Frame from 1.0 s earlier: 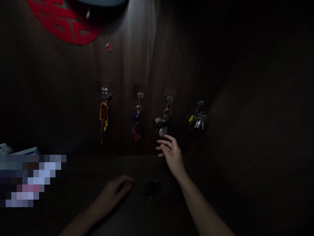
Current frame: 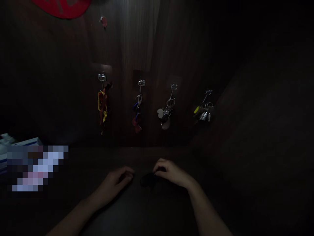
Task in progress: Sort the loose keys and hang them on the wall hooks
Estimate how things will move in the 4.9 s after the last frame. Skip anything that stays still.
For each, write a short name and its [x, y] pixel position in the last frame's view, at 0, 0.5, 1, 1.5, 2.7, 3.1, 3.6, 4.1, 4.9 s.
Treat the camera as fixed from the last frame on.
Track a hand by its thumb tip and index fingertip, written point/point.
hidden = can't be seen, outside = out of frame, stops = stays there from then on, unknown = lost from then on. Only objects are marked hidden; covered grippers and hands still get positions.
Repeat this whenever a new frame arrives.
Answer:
black car key fob: [148, 180] [140, 176] [133, 173] [132, 171] [140, 178] [167, 136] [176, 111] [172, 112] [172, 109]
left hand: [132, 176]/[136, 175] [131, 178]/[137, 170] [136, 180]/[134, 159] [132, 171]/[135, 163] [123, 161]/[123, 170] [131, 170]/[130, 176] [131, 173]/[131, 177] stops
right hand: [156, 173]/[153, 174] [144, 168]/[142, 170] [136, 163]/[140, 168] [137, 161]/[140, 166] [143, 165]/[144, 166] [171, 126]/[171, 127] [177, 93]/[178, 96] [176, 102]/[175, 105] [152, 158]/[151, 162]

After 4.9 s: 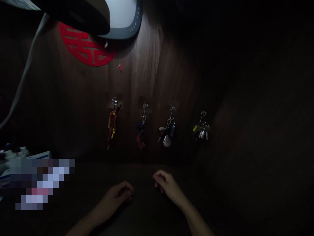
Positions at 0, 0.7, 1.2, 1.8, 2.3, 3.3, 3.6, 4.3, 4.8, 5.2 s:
keys with red and yellow cords: [112, 125] [112, 125] [112, 125] [112, 125] [112, 125] [110, 121] [110, 121] [97, 169] hidden hidden
keys with blue and red tags: [141, 133] [141, 133] [141, 133] [141, 133] [141, 133] [141, 133] [141, 133] [141, 133] [141, 133] [142, 125]
left hand: [134, 191]/[134, 196] [136, 200]/[138, 206] [93, 200]/[106, 175] [74, 185]/[78, 158] [111, 172]/[115, 170] [113, 126]/[110, 122] [114, 128]/[114, 126] [92, 179]/[99, 171] [100, 193]/[106, 167] [147, 122]/[143, 119]
right hand: [154, 175]/[153, 180] [149, 199]/[146, 201] [190, 202]/[176, 173] [188, 179]/[184, 157] [144, 192]/[139, 190] [135, 142]/[127, 133] [122, 114]/[110, 102] [137, 127]/[130, 115] [152, 135]/[149, 124] [147, 135]/[140, 127]

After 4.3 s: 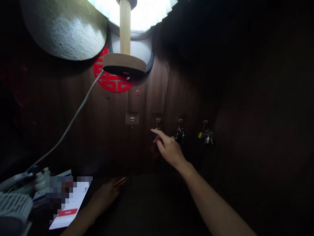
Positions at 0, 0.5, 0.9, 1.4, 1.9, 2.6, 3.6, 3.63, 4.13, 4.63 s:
keys with red and yellow cords: [119, 183] hidden hidden hidden [109, 205] stops
keys with blue and red tags: [155, 144] [155, 144] [165, 138] [168, 138] [156, 177] hidden hidden hidden hidden hidden
grey fob keychain with pale tags: [177, 140] [177, 140] [177, 140] [177, 140] [177, 140] [177, 140] [190, 146] [190, 144] [174, 195] hidden
black car key fob: [181, 135] [181, 135] [181, 135] [181, 135] [181, 135] [181, 135] [190, 133] [189, 132] [176, 182] hidden
left hand: [121, 192]/[125, 184] [131, 206]/[129, 180] [164, 135]/[158, 132] [167, 133]/[166, 136] [161, 168]/[159, 175] [180, 146]/[171, 137] [190, 130]/[195, 134] [190, 130]/[195, 134] [183, 177]/[177, 175] unknown
right hand: [159, 140]/[151, 130] [169, 146]/[164, 136] [164, 146]/[157, 139] [172, 130]/[161, 123] [176, 142]/[167, 131] [189, 148]/[186, 138] [194, 128]/[184, 123] [195, 128]/[185, 123] [198, 133]/[185, 124] [221, 138]/[217, 135]

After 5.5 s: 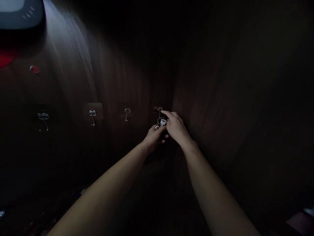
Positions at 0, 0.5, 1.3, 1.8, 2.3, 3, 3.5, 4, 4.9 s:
bunch of silver keys: [162, 123] [166, 116] [122, 173] [78, 229] stops
left hand: [169, 126]/[166, 127] [172, 114]/[172, 119] [114, 225]/[119, 201] outside outside outside outside outside/[2, 230] outside/[36, 235]
right hand: [171, 121]/[162, 111] [169, 117]/[159, 112] [133, 190]/[127, 181] [115, 202]/[117, 189] [73, 204]/[78, 202] [46, 225]/outside [114, 177]/[91, 215] [117, 172]/[106, 192] [113, 190]/[109, 185]

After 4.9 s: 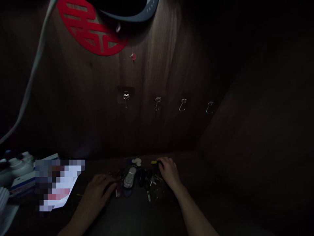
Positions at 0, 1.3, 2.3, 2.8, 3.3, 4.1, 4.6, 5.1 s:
key with yellow tag: [154, 162] [154, 162] [154, 162] [154, 162] [154, 162] [160, 163] [161, 155] [158, 120]
key with dark strap: hidden [163, 145] [153, 121] stops
left hand: [116, 184]/[119, 181] [115, 184]/[116, 190] stops
right hand: [161, 165]/[156, 161] [164, 139]/[166, 142] [155, 128]/[155, 127] [160, 153]/[157, 153] [162, 163]/[158, 161] [161, 151]/[162, 153] [162, 144]/[162, 146] [162, 107]/[163, 113]

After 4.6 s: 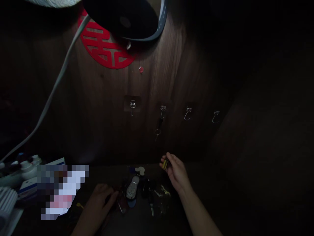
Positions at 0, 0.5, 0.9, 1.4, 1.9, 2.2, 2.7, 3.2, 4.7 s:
key with yellow tag: [165, 164] [163, 128] [160, 125] stops
left hand: [118, 192]/[116, 202] [118, 191]/[117, 202] [118, 192]/[117, 202] [118, 191]/[117, 201] [118, 192]/[117, 202] [118, 193]/[116, 203] [117, 191]/[115, 199] [111, 185]/[113, 183] [125, 201]/[130, 192]
right hand: [166, 153]/[167, 156] [167, 116]/[168, 122] [163, 112]/[165, 119] [165, 123]/[164, 119] [166, 124]/[164, 121] [166, 142]/[162, 138] [166, 171]/[161, 170] [181, 175]/[177, 173] [149, 176]/[151, 177]

